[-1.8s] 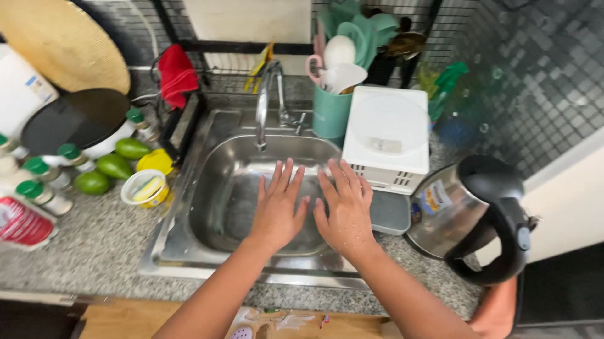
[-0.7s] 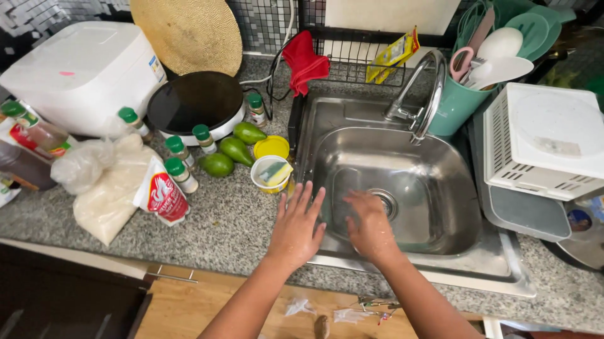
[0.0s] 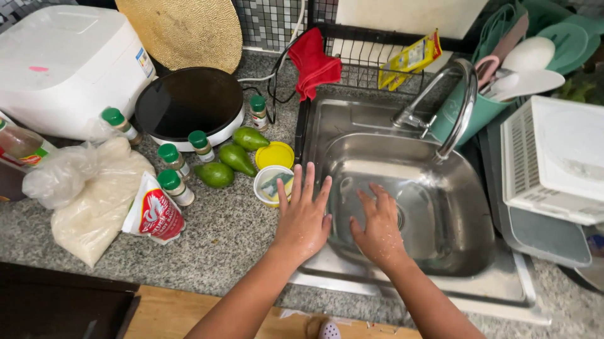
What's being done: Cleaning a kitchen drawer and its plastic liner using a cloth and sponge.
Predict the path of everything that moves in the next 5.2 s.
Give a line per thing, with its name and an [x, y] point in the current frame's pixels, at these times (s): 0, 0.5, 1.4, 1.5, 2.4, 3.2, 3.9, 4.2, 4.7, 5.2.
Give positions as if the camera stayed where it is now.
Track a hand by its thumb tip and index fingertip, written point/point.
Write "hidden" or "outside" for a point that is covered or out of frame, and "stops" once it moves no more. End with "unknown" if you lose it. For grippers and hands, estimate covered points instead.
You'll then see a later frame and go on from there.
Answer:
red cloth: [313, 64] [313, 64] [305, 52] [306, 54] [348, 176] [372, 199] [397, 173] [402, 187] [353, 172] [392, 196]
left hand: [328, 218]/[327, 177] [341, 157]/[340, 120] [319, 104]/[302, 78] [319, 108]/[306, 85] [329, 166]/[340, 162] [370, 184]/[373, 199] [402, 188]/[388, 188] [402, 193]/[390, 186] [366, 169]/[361, 173] [408, 204]/[399, 202]
right hand: [353, 221]/[360, 190] [359, 170]/[372, 135] [325, 120]/[343, 87] [326, 121]/[342, 91] [365, 174]/[362, 169] [395, 182]/[389, 179] [341, 215]/[348, 214] [346, 218]/[339, 211] [359, 207]/[361, 201] [405, 170]/[393, 172]

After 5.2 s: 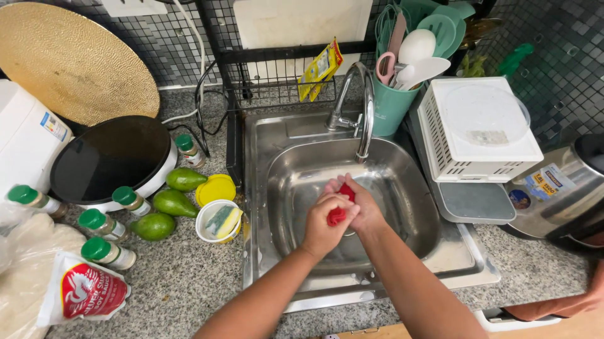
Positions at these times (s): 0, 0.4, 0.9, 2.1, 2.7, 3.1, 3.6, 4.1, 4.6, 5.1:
red cloth: [341, 204] hidden hidden [309, 202] [333, 193] hidden hidden hidden [307, 191] [295, 215]
left hand: [357, 209]/[348, 208] [323, 182]/[317, 204] [351, 202]/[334, 206] [320, 164]/[314, 179] [329, 185]/[332, 190] [318, 170]/[324, 182] [353, 195]/[340, 201] [341, 192]/[336, 198] [311, 168]/[311, 179] [279, 201]/[281, 197]
right hand: [350, 174]/[340, 179] [320, 194]/[320, 214] [300, 240]/[296, 235] [337, 209]/[339, 203] [345, 171]/[337, 175] [306, 197]/[317, 213] [299, 235]/[292, 225] [302, 234]/[299, 228] [293, 233]/[302, 227] [322, 222]/[322, 201]

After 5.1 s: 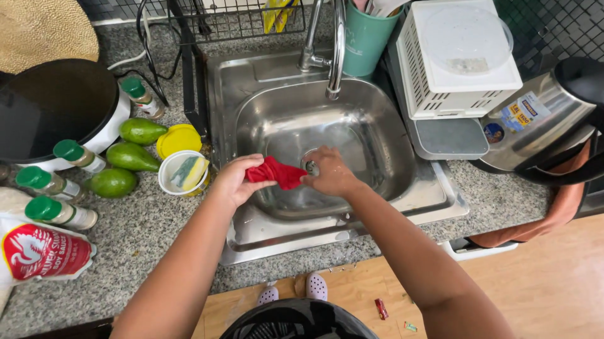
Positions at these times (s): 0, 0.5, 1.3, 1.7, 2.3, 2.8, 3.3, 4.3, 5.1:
red cloth: [277, 173] [256, 169] [281, 158] [286, 165] [289, 174] [277, 209] [188, 286] outside outside
left hand: [258, 159]/[261, 155] [245, 171]/[243, 162] [253, 185]/[243, 140] [252, 200]/[255, 152] [293, 218]/[267, 158] [266, 218]/[266, 207] [164, 297]/[157, 284] outside outside
right hand: [305, 181]/[306, 159] [301, 182]/[301, 159] [279, 156]/[279, 155] [291, 161]/[287, 161] [302, 172]/[288, 172] [283, 218]/[277, 204] [196, 276]/[190, 256] outside outside

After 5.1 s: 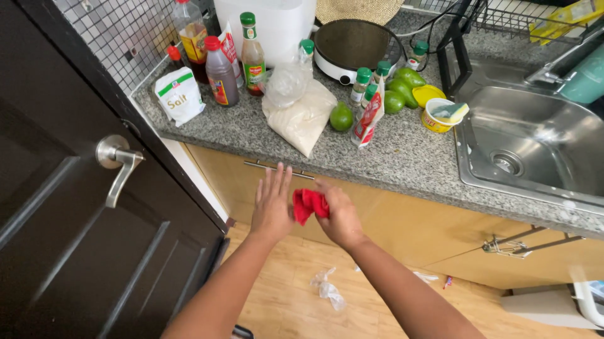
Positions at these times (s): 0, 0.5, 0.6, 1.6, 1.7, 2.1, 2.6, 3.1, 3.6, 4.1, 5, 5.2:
red cloth: [310, 204] [285, 205] [283, 204] [281, 185] [279, 182] [278, 181] [278, 188] [261, 249] [262, 253] [276, 252] [290, 226] [298, 225]
white drawer with wooden front: [283, 179] [283, 179] [283, 179] [283, 179] [280, 177] [282, 184] [284, 186] [274, 211] [264, 225] [269, 222] [277, 228] [277, 228]
left hand: [293, 207]/[287, 167] [267, 210]/[267, 172] [266, 209]/[267, 172] [274, 190]/[274, 164] [269, 193]/[273, 164] [270, 195]/[269, 168] [272, 202]/[263, 163] [249, 249]/[248, 209] [242, 242]/[235, 245] [238, 246]/[230, 251] [252, 252]/[248, 253] [255, 256]/[251, 253]
right hand: [318, 210]/[317, 187] [296, 209]/[291, 190] [294, 205]/[290, 184] [289, 188]/[292, 171] [285, 189]/[292, 174] [285, 190]/[292, 179] [278, 197]/[291, 187] [258, 253]/[277, 237] [263, 247]/[280, 243] [283, 241]/[303, 235] [296, 218]/[311, 208] [302, 218]/[317, 211]

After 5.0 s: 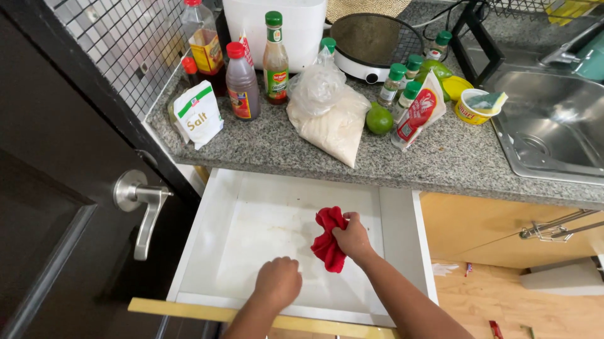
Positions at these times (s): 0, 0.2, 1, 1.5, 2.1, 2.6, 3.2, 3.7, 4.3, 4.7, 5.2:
red cloth: [329, 239] [333, 236] [335, 225] [341, 228] [333, 237] [336, 242] [352, 241] [335, 235] [337, 250] [328, 270] [325, 272]
translucent plastic drawer liner: [300, 243] [300, 243] [300, 243] [300, 243] [300, 243] [300, 243] [300, 243] [300, 243] [300, 233] [294, 231] [293, 230]
left hand: [298, 274]/[292, 276] [303, 280]/[296, 276] [280, 221]/[278, 189] [274, 227]/[274, 198] [269, 238]/[267, 210] [262, 242]/[257, 221] [263, 244]/[241, 234] [271, 246]/[261, 237] [328, 226]/[333, 213] [338, 216]/[336, 214] [323, 220]/[326, 216]
right hand: [336, 229]/[348, 216] [338, 228]/[350, 218] [333, 218]/[336, 219] [339, 223]/[344, 221] [328, 234]/[335, 234] [333, 239]/[344, 239] [354, 231]/[364, 235] [336, 231]/[341, 232] [340, 247]/[350, 239] [334, 269]/[335, 263] [336, 275]/[330, 263]

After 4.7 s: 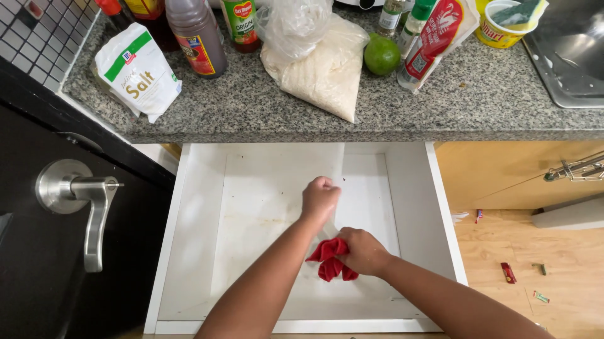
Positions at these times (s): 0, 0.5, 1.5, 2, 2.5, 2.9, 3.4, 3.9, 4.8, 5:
red cloth: [331, 259] [328, 261] [372, 241] [378, 226] [383, 217] [383, 217] [385, 217] [377, 235] [519, 217] [573, 205]
translucent plastic drawer liner: [283, 221] [281, 219] [309, 236] [308, 237] [326, 249] [315, 251] [306, 245] [318, 246] [460, 245] [500, 245]
left hand: [338, 190]/[335, 186] [320, 197]/[324, 191] [285, 186]/[282, 147] [300, 231]/[308, 224] [327, 235]/[316, 190] [313, 222]/[306, 199] [313, 212]/[313, 199] [335, 224]/[331, 207] [369, 216]/[350, 170] [390, 220]/[375, 147]
right hand: [339, 257]/[340, 249] [341, 265]/[333, 249] [382, 233]/[369, 236] [394, 215]/[377, 205] [394, 200]/[381, 206] [398, 207]/[378, 206] [369, 209]/[377, 185] [376, 226]/[369, 210] [483, 176]/[495, 172] [531, 163]/[532, 157]

